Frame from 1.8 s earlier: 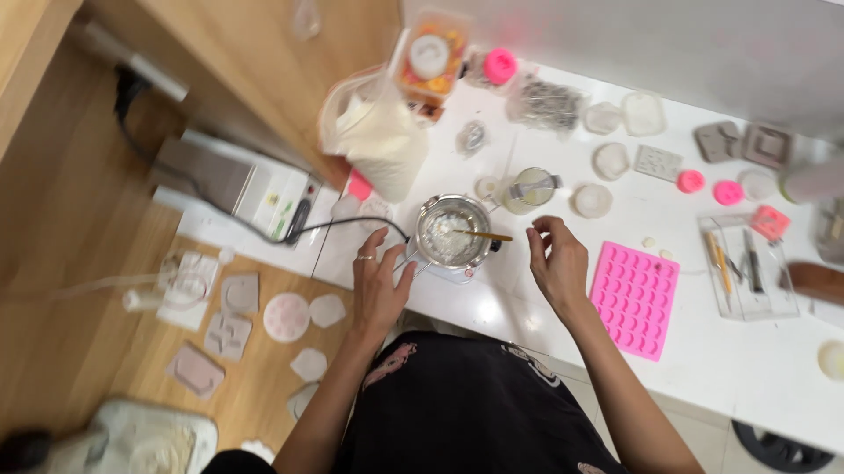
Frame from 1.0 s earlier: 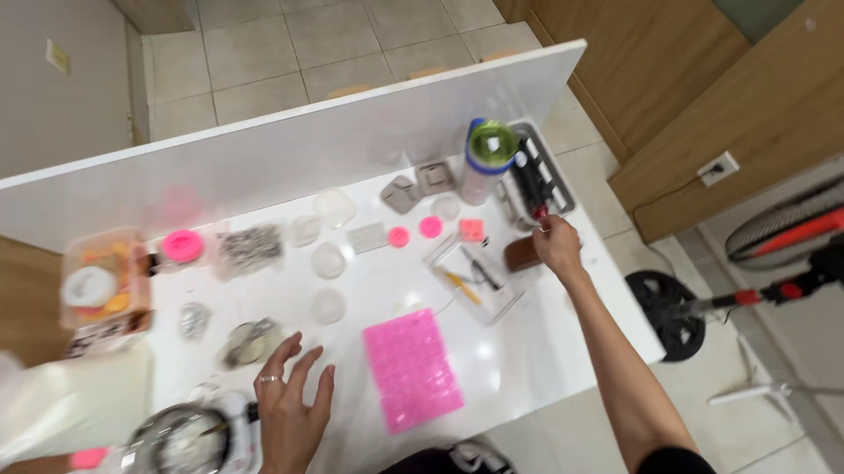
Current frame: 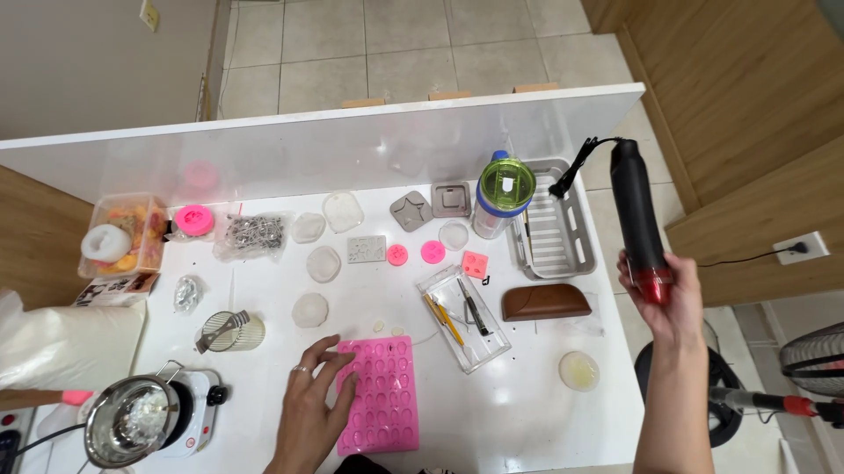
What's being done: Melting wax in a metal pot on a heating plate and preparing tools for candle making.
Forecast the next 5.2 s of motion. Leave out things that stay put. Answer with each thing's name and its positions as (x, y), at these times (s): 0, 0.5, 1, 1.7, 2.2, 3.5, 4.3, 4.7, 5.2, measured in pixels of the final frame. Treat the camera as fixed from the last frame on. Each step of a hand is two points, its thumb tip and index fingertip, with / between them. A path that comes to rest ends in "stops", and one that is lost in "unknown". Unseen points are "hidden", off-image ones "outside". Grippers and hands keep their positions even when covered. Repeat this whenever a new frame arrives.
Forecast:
black heat gun with red nozzle and cord: (638, 224) (502, 353) (239, 435) outside outside outside outside outside outside
thin black twist tie: hidden hidden hidden hidden hidden (232, 384) (235, 387) (242, 385) (215, 401)
left hand: (353, 381)/(353, 360) (398, 320)/(412, 300) (150, 434)/(185, 413) outside/(108, 466) (157, 453)/(212, 464) (160, 409)/(195, 430) (183, 408)/(206, 432) (165, 411)/(200, 435) (186, 406)/(213, 426)
right hand: (667, 256)/(640, 244) (582, 363)/(522, 344) (388, 380)/(347, 387) outside/(199, 454) (188, 450)/(178, 434) (251, 386)/(247, 393) (244, 395)/(245, 385) (253, 392)/(254, 387) (242, 389)/(232, 382)

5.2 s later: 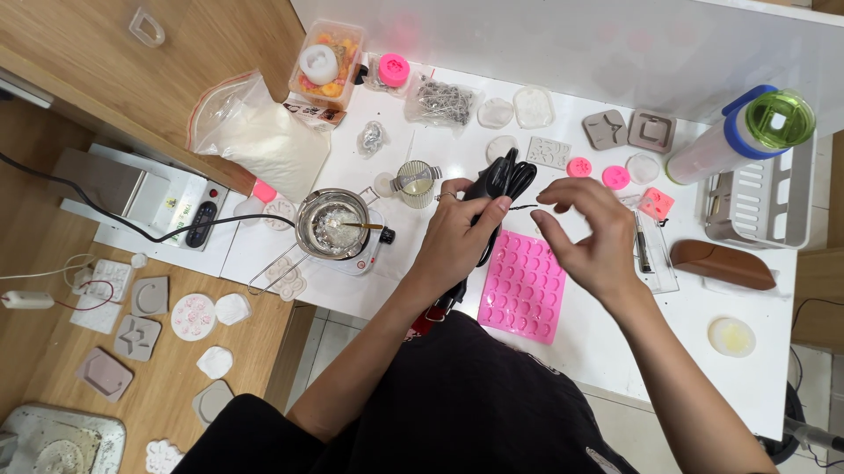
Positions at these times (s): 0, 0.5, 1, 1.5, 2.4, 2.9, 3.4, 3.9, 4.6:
thin black twist tie: (522, 207) (520, 219) (518, 219) (521, 231) (524, 226) (541, 225) (529, 227) (528, 224) (522, 219)
left hand: (505, 200)/(498, 232) (514, 208)/(490, 227) (505, 210)/(492, 237) (511, 226)/(490, 245) (514, 208)/(498, 234) (522, 220)/(502, 239) (524, 220)/(495, 235) (514, 210)/(503, 233) (507, 203)/(505, 236)
right hand: (537, 208)/(540, 197) (532, 224)/(522, 235) (543, 222)/(531, 228) (528, 233)/(527, 234) (526, 229)/(514, 233) (543, 224)/(540, 231) (540, 231)/(537, 238) (542, 217)/(540, 207) (546, 220)/(521, 228)

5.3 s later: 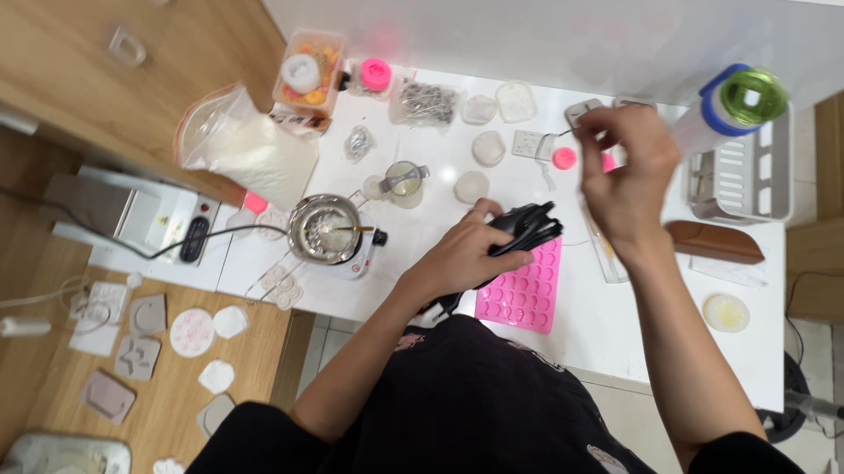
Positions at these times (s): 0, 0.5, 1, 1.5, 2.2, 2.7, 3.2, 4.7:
black heat gun with red nozzle and cord: (475, 261) (499, 244) (457, 269) (364, 314) (191, 341) (153, 313) (106, 321) (309, 103)
thin black twist tie: (551, 145) (609, 182) (646, 205) hidden hidden hidden hidden hidden
left hand: (525, 265)/(506, 269) (520, 202)/(513, 234) (450, 222)/(461, 257) (318, 273)/(348, 295) (32, 425)/(37, 393) outside outside outside
right hand: (584, 125)/(578, 120) (760, 261)/(778, 247) (655, 229)/(665, 213) (604, 213)/(604, 201) (241, 362)/(225, 322) (247, 288)/(230, 266) (200, 273)/(193, 268) (468, 124)/(449, 108)

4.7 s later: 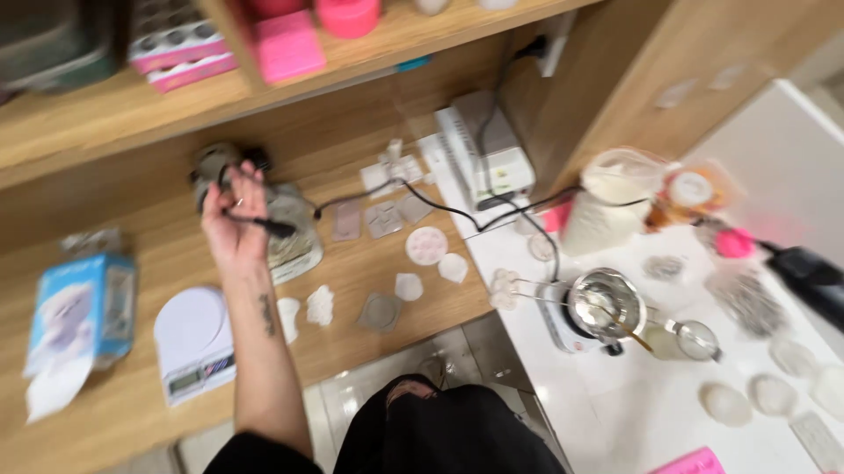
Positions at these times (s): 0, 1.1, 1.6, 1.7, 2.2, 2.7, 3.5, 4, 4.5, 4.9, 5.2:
black heat gun with red nozzle and cord: (811, 283) outside outside outside hidden hidden hidden outside outside outside outside
left hand: (212, 184)/(220, 209) outside outside unknown
right hand: (792, 376)/(792, 348) outside outside outside unknown

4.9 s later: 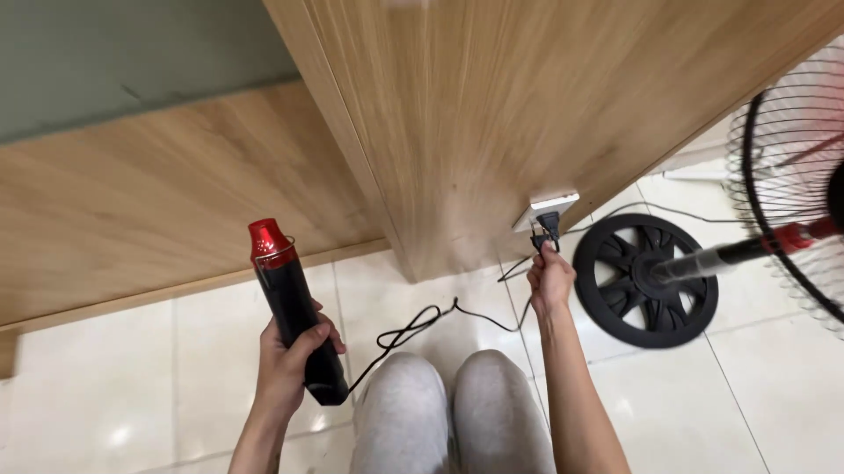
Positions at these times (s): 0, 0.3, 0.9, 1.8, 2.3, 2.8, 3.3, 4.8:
black heat gun with red nozzle and cord: (297, 313) (335, 296) (337, 289) (249, 300) outside (136, 412) (287, 338) (429, 469)
left hand: (322, 332)/(320, 310) (355, 308)/(353, 295) (355, 300)/(352, 286) (242, 336)/(279, 267) outside/(358, 393) unknown
right hand: (549, 244)/(542, 253) (550, 235)/(549, 253) (542, 232)/(532, 257) outside/(339, 303) unknown

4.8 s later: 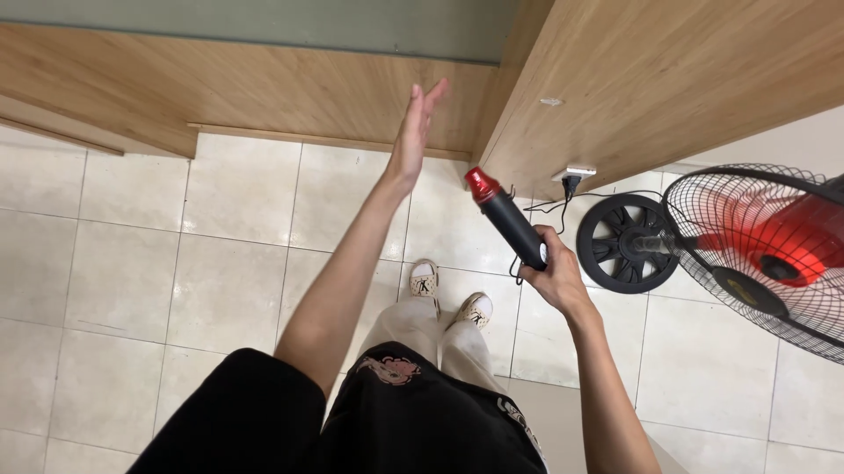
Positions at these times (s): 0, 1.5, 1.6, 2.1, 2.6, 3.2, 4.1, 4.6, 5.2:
black heat gun with red nozzle and cord: (508, 221) (529, 229) (528, 230) (523, 225) (517, 205) (484, 197) (453, 217) (458, 223) (485, 235)
left hand: (417, 94)/(445, 78) (451, 78)/(488, 75) (452, 76)/(490, 75) (434, 83)/(469, 84) (450, 130)/(441, 133) (498, 192)/(496, 198) (483, 208)/(483, 207) (490, 218)/(490, 218) (519, 243)/(516, 241)
right hand: (527, 273)/(528, 234) (560, 275)/(533, 254) (559, 275)/(533, 256) (552, 269)/(536, 251) (524, 254)/(524, 217) (519, 259)/(515, 209) (554, 232)/(560, 231) (557, 213)/(556, 219) (517, 257)/(512, 264)

